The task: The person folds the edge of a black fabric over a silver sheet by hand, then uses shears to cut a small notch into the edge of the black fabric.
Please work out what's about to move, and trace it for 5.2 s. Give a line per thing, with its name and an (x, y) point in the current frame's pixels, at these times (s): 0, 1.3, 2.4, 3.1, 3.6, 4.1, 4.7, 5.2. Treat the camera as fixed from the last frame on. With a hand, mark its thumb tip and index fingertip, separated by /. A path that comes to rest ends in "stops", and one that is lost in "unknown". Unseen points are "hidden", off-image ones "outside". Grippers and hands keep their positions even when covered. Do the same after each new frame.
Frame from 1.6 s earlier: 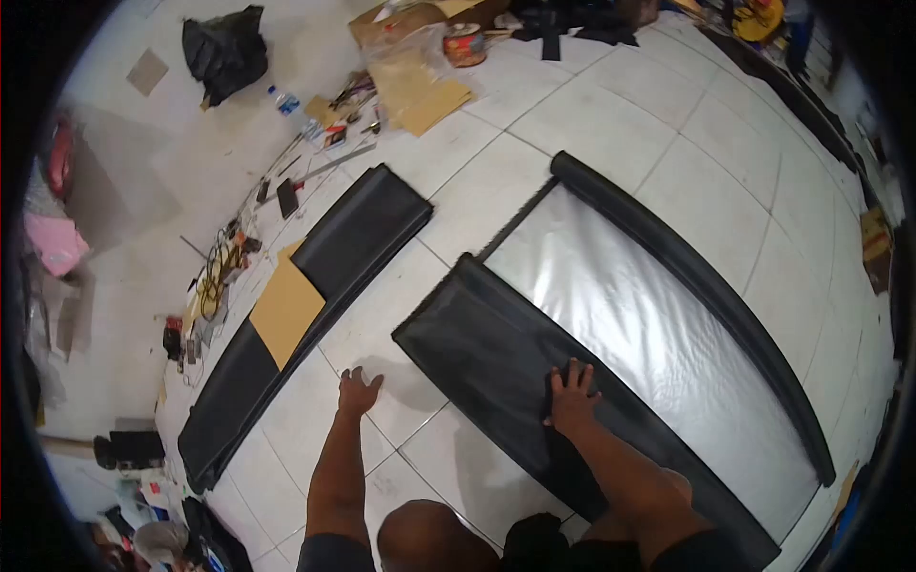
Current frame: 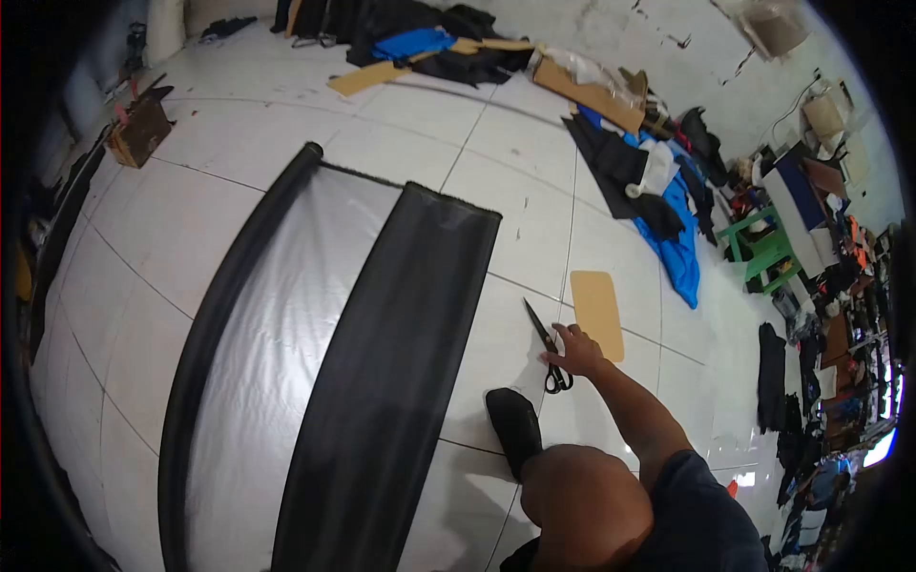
black fabric with silver backing: (343, 365) (367, 263) (405, 220) (386, 260) (396, 220) (401, 216) (396, 212) (394, 206)

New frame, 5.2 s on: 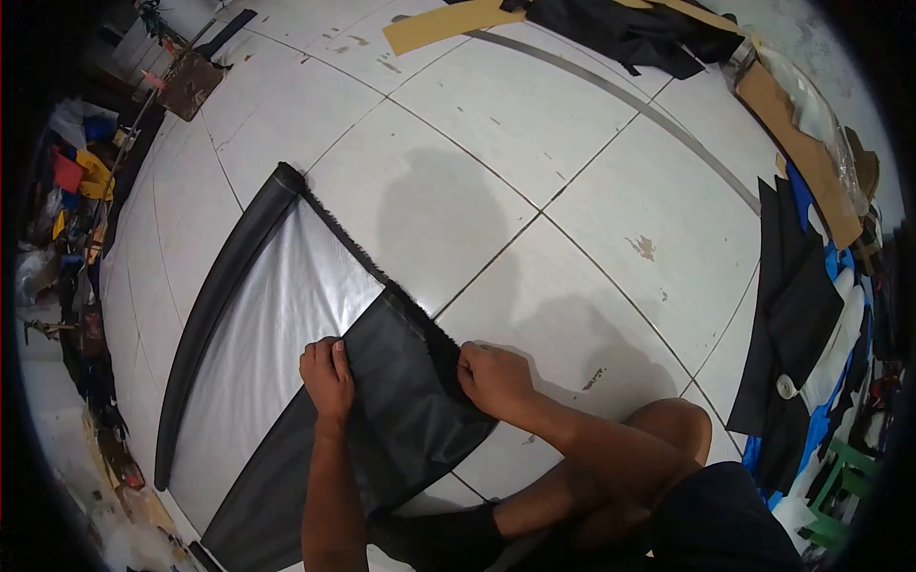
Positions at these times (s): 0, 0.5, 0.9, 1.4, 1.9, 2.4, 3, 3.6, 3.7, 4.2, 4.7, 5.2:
black fabric with silver backing: (312, 365) (307, 371) (304, 388) (296, 392) (298, 390) (297, 392) (294, 393) (274, 410) (259, 420) (251, 435) (251, 435) (257, 429)
left hand: (337, 344)/(337, 343) (344, 344)/(336, 341) (460, 371)/(423, 355) (432, 380)/(434, 376) (440, 370)/(427, 394) (435, 371)/(425, 393) (434, 373)/(428, 388) stops
right hand: (465, 367)/(470, 364) (464, 366)/(471, 361) (479, 381)/(484, 354) (450, 391)/(460, 370) (453, 394)/(469, 389) (451, 392)/(463, 375) (456, 393)/(478, 387) (448, 395)/(447, 380) (450, 397)/(458, 388) (450, 400)/(474, 390) (458, 387)/(481, 382) (452, 401)/(466, 390)

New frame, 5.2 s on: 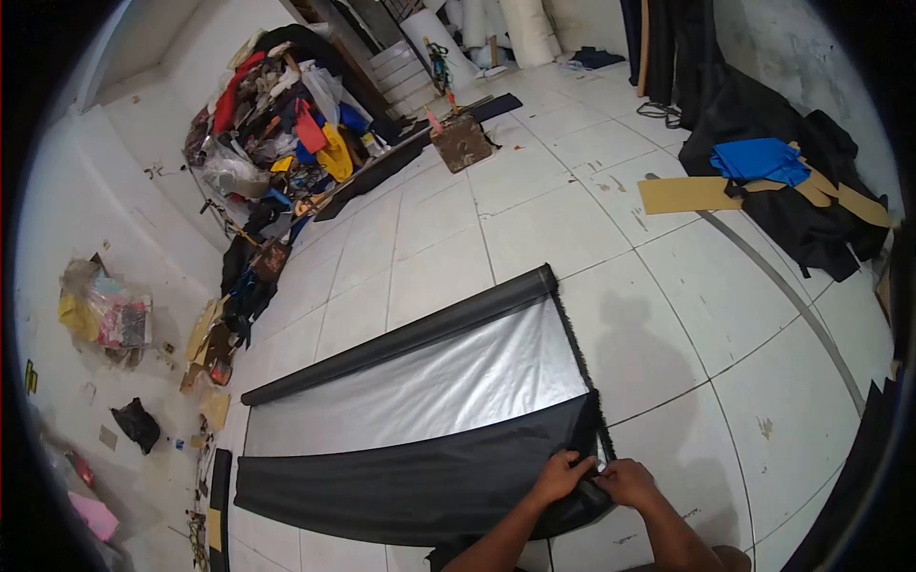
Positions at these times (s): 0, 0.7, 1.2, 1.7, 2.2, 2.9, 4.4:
black fabric with silver backing: (437, 429) (459, 426) (470, 423) (470, 424) (474, 425) stops

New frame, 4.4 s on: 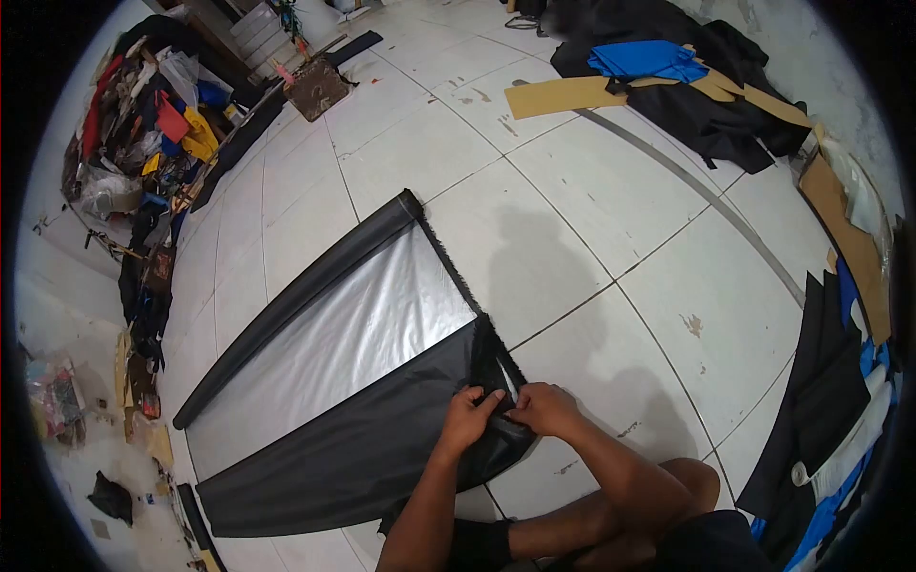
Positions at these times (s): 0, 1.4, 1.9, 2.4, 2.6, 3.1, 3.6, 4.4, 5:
right hand: (510, 414)/(527, 412) (510, 414)/(530, 414) (518, 401)/(534, 407) (526, 398)/(538, 399) (519, 395)/(529, 394) (515, 410)/(535, 411) (508, 417)/(516, 411) (521, 398)/(529, 391) (516, 407)/(535, 405)

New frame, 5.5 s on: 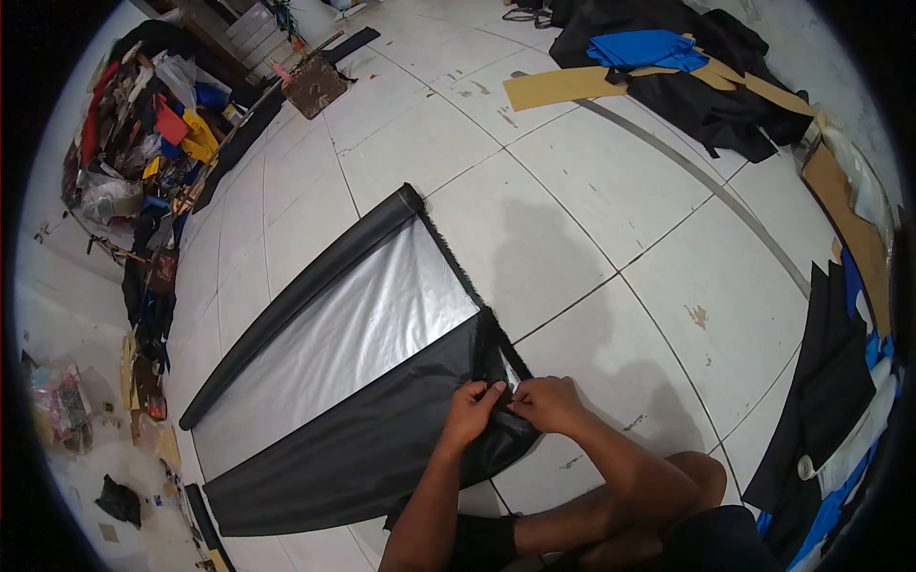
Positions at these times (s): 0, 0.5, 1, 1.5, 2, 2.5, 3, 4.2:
right hand: (512, 410)/(522, 404) (527, 394)/(540, 388) (513, 405)/(527, 403) (519, 387)/(528, 383) (514, 406)/(533, 404) (535, 396)/(545, 388) (515, 409)/(526, 404) (521, 402)/(539, 397)

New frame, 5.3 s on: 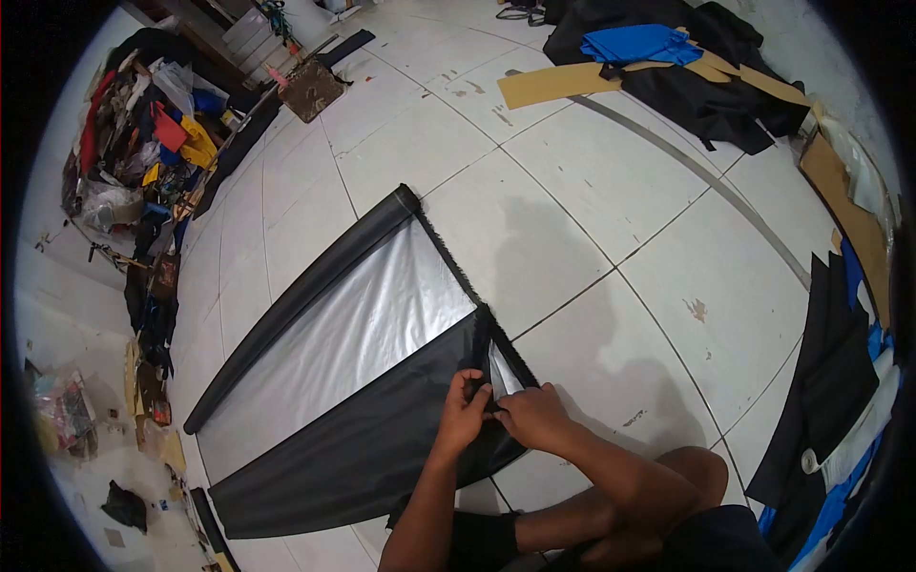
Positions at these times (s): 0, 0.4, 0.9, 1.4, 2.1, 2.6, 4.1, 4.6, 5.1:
right hand: (497, 421)/(511, 411) (504, 409)/(525, 403) (500, 418)/(507, 405) (525, 394)/(541, 387) (510, 404)/(528, 401) (504, 413)/(513, 409) (501, 409)/(511, 406) (510, 393)/(516, 378) (510, 401)/(527, 399)

